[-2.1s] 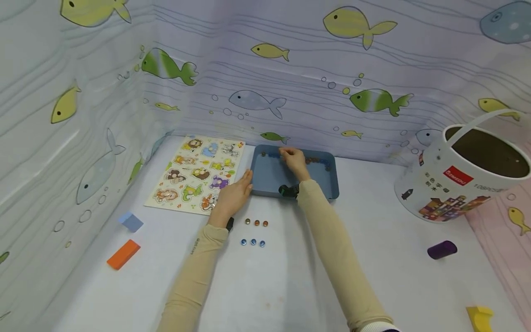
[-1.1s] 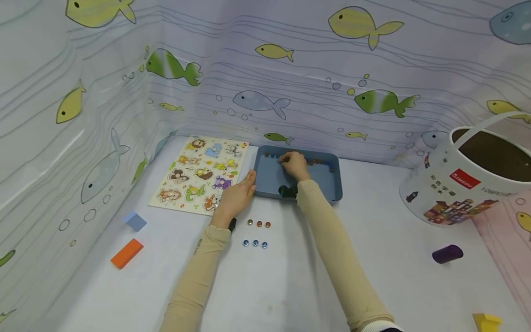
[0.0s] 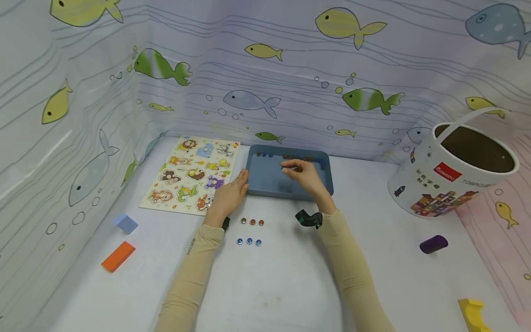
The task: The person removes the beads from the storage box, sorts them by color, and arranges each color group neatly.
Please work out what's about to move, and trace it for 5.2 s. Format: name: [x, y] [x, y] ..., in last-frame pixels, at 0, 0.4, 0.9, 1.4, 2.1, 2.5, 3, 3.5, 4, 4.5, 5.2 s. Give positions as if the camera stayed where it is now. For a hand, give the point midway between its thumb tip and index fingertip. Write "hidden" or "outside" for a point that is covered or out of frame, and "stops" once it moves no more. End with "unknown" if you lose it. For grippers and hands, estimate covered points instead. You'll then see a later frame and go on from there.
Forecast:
blue glass bead: [282, 169] [282, 183] [270, 235] [268, 242] stops
blue glass bead: [270, 155] [270, 155] [270, 155] [270, 155] [270, 155] [270, 155] [270, 155] [271, 157] [277, 158] [277, 156] [276, 176]
right hand: [277, 167] [276, 184] [265, 237] [261, 246] [273, 175] [275, 145] [268, 151] [266, 155] [271, 157] [271, 153] [269, 175]

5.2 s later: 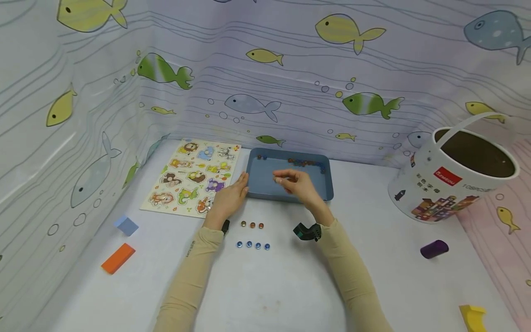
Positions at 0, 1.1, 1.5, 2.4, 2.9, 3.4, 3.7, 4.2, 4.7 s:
blue glass bead: [276, 179] [274, 246] [278, 247] stops
blue glass bead: [265, 158] [265, 158] [265, 158] [265, 158] [265, 158] [266, 158] [264, 164] [275, 164] [287, 187]
right hand: [269, 178] [266, 247] [271, 232] [266, 156] [258, 149] [258, 156] [259, 163] [269, 163] [282, 186]

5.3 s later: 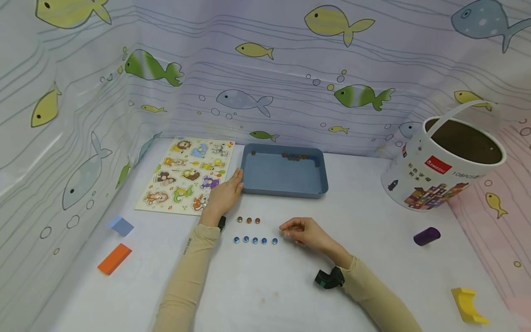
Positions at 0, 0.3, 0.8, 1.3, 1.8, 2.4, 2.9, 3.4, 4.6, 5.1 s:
blue glass bead: [283, 232] [282, 240] [285, 244] stops
amber glass bead: hidden hidden hidden hidden hidden [299, 157] [296, 162] [287, 159] [265, 221] [266, 222]
right hand: [278, 232] [277, 241] [283, 220] [285, 174] [295, 149] [295, 155] [292, 162] [283, 159] [259, 225] [262, 208]

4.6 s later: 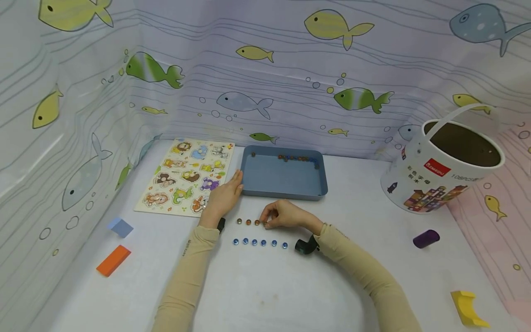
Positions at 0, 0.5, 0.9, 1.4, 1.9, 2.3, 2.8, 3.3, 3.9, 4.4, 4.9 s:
amber glass bead: hidden hidden hidden hidden [288, 160] [283, 163] [284, 163] [279, 175] [272, 221] [275, 225] [274, 226]
right hand: [258, 227] [261, 209] [272, 172] [284, 149] [282, 157] [278, 162] [278, 161] [275, 175] [270, 225] [267, 228] [268, 191]

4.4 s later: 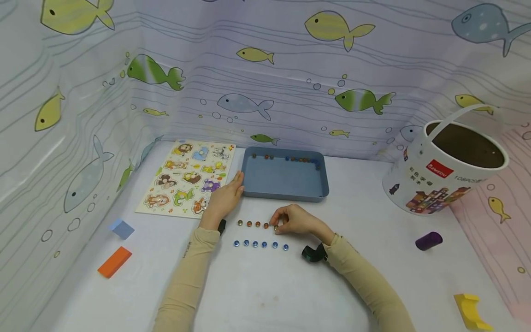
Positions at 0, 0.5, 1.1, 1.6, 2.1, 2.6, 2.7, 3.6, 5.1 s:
amber glass bead: [271, 158] [271, 158] [271, 158] [271, 157] [271, 161] [271, 167] [272, 167] [281, 201] [285, 230]
right hand: [268, 230] [269, 192] [267, 150] [267, 154] [265, 159] [266, 166] [267, 166] [278, 202] [274, 169]

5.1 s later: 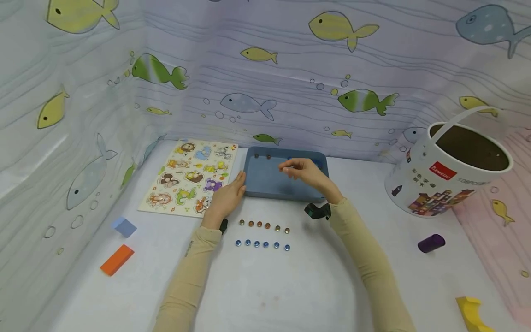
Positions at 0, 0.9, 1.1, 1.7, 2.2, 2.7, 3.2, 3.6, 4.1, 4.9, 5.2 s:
amber glass bead: [268, 157] [268, 157] [268, 157] [268, 160] [276, 162] [281, 158] [289, 178] [293, 207] [294, 229] stops
right hand: [276, 169] [261, 149] [260, 151] [264, 160] [270, 162] [275, 157] [284, 176] [289, 207] [291, 229] [292, 233] [289, 229]

